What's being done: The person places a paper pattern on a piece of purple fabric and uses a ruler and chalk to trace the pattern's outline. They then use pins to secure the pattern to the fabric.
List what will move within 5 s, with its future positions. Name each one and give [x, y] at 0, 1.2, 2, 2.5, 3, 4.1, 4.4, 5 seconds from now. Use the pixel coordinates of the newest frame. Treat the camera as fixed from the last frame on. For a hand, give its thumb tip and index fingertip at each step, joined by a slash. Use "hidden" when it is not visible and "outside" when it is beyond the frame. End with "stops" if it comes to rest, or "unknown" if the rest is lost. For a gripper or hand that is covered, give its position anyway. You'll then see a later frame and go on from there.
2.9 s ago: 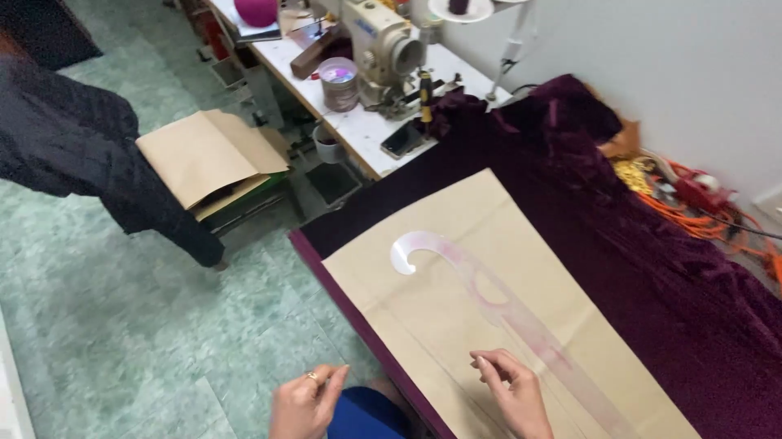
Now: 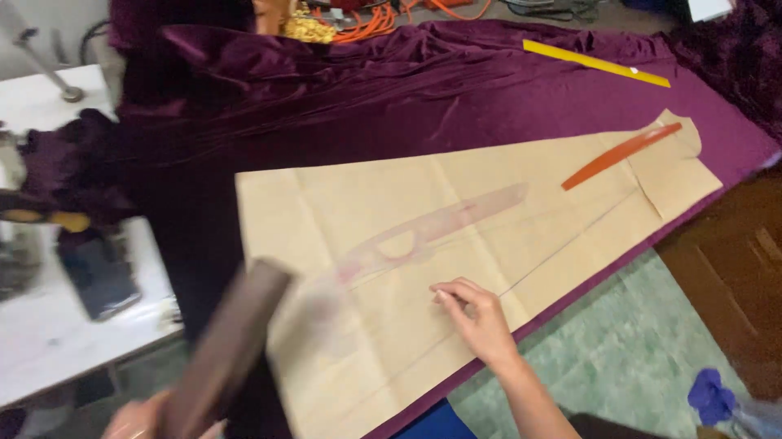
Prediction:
dark brown wooden block: [227, 348] [505, 229] [490, 246] [518, 236] [506, 247] stops
left hand: [262, 414]/[234, 369] [520, 245]/[510, 216] [514, 259]/[502, 228] [532, 229]/[512, 216] [344, 326]/[313, 318] [321, 356]/[305, 328] [311, 344]/[300, 331] unknown
right hand: [441, 294]/[431, 292] [566, 227]/[579, 209] [569, 226]/[579, 208] [576, 227]/[585, 209] [547, 226]/[541, 197] [418, 285]/[407, 277] [432, 263]/[422, 258] [592, 178]/[579, 178]

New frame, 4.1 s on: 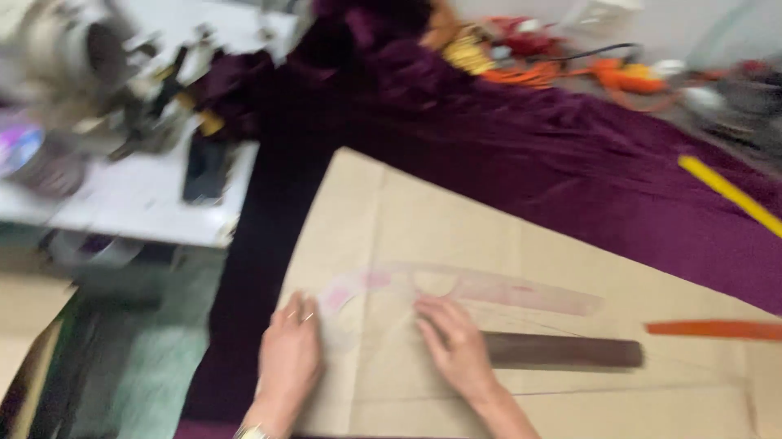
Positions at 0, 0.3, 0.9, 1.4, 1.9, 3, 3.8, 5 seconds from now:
right hand: [422, 323]/[417, 310] [448, 311]/[442, 302] [680, 333]/[665, 323] outside outside outside outside outside

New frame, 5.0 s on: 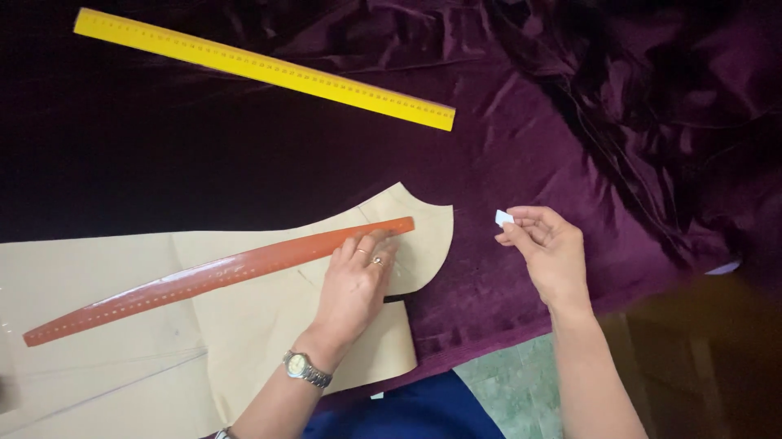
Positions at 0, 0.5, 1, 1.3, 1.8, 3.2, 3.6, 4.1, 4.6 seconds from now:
white tailor's chalk: [503, 218] [506, 198] [480, 194] [482, 198] [480, 200] [403, 183] [403, 184] [409, 190] [401, 182]
left hand: [385, 266]/[394, 251] [430, 249]/[442, 225] [421, 243]/[431, 218] [405, 240]/[408, 213] [403, 239]/[408, 212] [401, 238]/[407, 209] [402, 238]/[408, 211] [403, 236]/[409, 209] [406, 238]/[416, 215]
right hand: [506, 227]/[508, 214] [509, 203]/[509, 194] [484, 198]/[479, 189] [485, 201]/[475, 192] [482, 203]/[473, 192] [411, 185]/[402, 174] [410, 185]/[402, 174] [415, 190]/[407, 181] [410, 184]/[402, 175]

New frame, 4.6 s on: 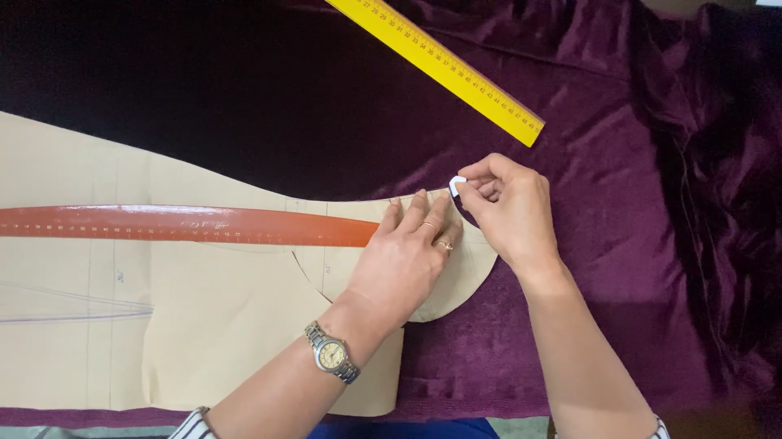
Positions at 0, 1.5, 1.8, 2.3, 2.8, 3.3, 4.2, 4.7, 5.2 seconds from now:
white tailor's chalk: [457, 185] [460, 198] [461, 200] [470, 209] [470, 211] [480, 218] [494, 225] stops
left hand: [435, 252]/[456, 228] [442, 255]/[457, 228] [441, 254]/[458, 228] [441, 256]/[462, 229] [446, 259]/[467, 232] [446, 264]/[475, 237] [455, 271]/[486, 242] stops
right hand: [466, 191]/[461, 176] [467, 199]/[463, 187] [468, 199]/[463, 190] [482, 211]/[471, 201] [478, 212]/[469, 206] [489, 220]/[479, 212] [502, 229]/[491, 224] [509, 231]/[502, 229] [507, 228]/[501, 231]

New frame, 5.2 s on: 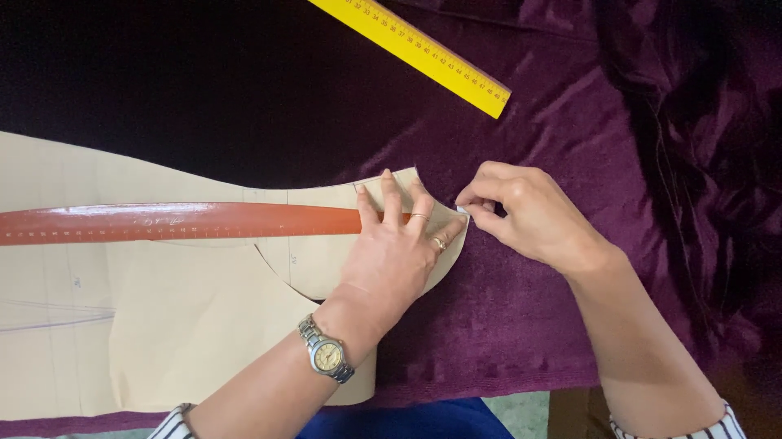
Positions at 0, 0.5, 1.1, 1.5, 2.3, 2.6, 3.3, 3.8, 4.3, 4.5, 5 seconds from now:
white tailor's chalk: [462, 209] [504, 210] [498, 215] [479, 213] [473, 218] [479, 221] [478, 211] [476, 214] [478, 222] [477, 220] [476, 239]
left hand: [428, 254]/[459, 223] [429, 255]/[460, 222] [446, 224]/[448, 231] [448, 233]/[441, 234] [447, 231]/[452, 221] [445, 239]/[443, 233] [446, 240]/[439, 240] [450, 238]/[450, 234] [449, 240]/[453, 235] [447, 243]/[449, 238] [439, 250]/[436, 247]
right hand: [471, 208]/[466, 210] [511, 214]/[503, 208] [502, 224]/[506, 214] [489, 222]/[489, 209] [480, 222]/[478, 214] [488, 230]/[487, 216] [488, 217]/[487, 208] [485, 217]/[483, 209] [487, 227]/[486, 217] [486, 226]/[485, 217] [486, 247]/[484, 237]

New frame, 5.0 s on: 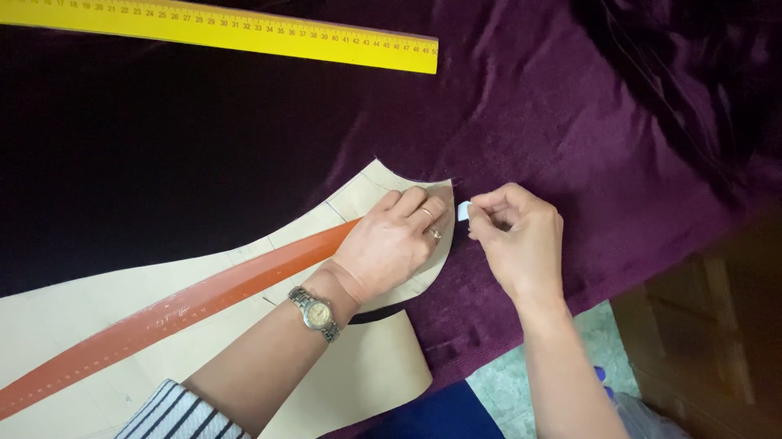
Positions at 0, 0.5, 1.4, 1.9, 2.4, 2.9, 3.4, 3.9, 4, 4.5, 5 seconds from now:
white tailor's chalk: [464, 211] [461, 208] [467, 221] [466, 243] [466, 235] [463, 240] [476, 251] [470, 239] [470, 239] [469, 257] [469, 248]
left hand: [435, 235]/[431, 232] [437, 238]/[436, 234] [434, 245]/[435, 240] [434, 247]/[434, 242] [434, 261]/[432, 253] [431, 259]/[431, 253] [435, 257]/[434, 252] [430, 262]/[437, 258] stops
right hand: [477, 214]/[471, 205] [472, 211]/[469, 204] [480, 227]/[475, 216] [477, 244]/[471, 237] [481, 240]/[476, 232] [475, 241]/[470, 237] [486, 259]/[483, 244] [479, 246]/[474, 233] [478, 246]/[473, 234] [480, 263]/[475, 253] [480, 255]/[476, 246]

